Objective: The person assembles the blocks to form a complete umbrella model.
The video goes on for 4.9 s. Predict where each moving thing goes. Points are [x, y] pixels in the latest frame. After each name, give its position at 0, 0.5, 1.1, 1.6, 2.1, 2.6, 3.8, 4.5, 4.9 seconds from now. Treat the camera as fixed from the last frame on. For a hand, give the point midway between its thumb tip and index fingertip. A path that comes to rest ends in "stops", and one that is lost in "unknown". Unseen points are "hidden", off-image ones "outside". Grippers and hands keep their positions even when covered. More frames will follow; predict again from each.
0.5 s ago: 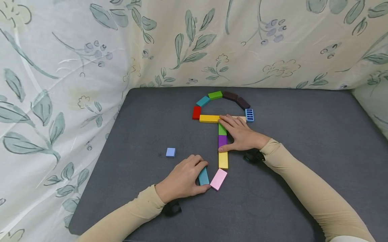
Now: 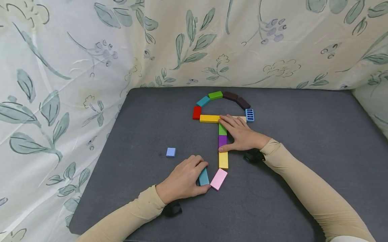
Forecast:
small light blue square block: [171, 152] [171, 152] [171, 152] [171, 153] [180, 154] [193, 154] [199, 159] stops
left hand: [210, 177] [211, 176] [189, 153] [176, 152] [183, 154] [197, 156] [203, 160] stops

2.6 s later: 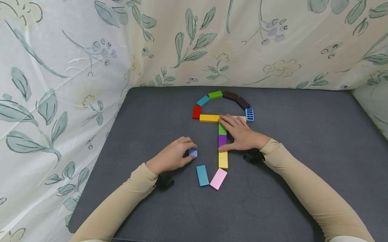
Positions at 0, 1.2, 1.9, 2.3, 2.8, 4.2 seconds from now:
small light blue square block: [193, 153] [199, 158] stops
left hand: [197, 155] [202, 159] [202, 160] [203, 160] [203, 162] [212, 112]

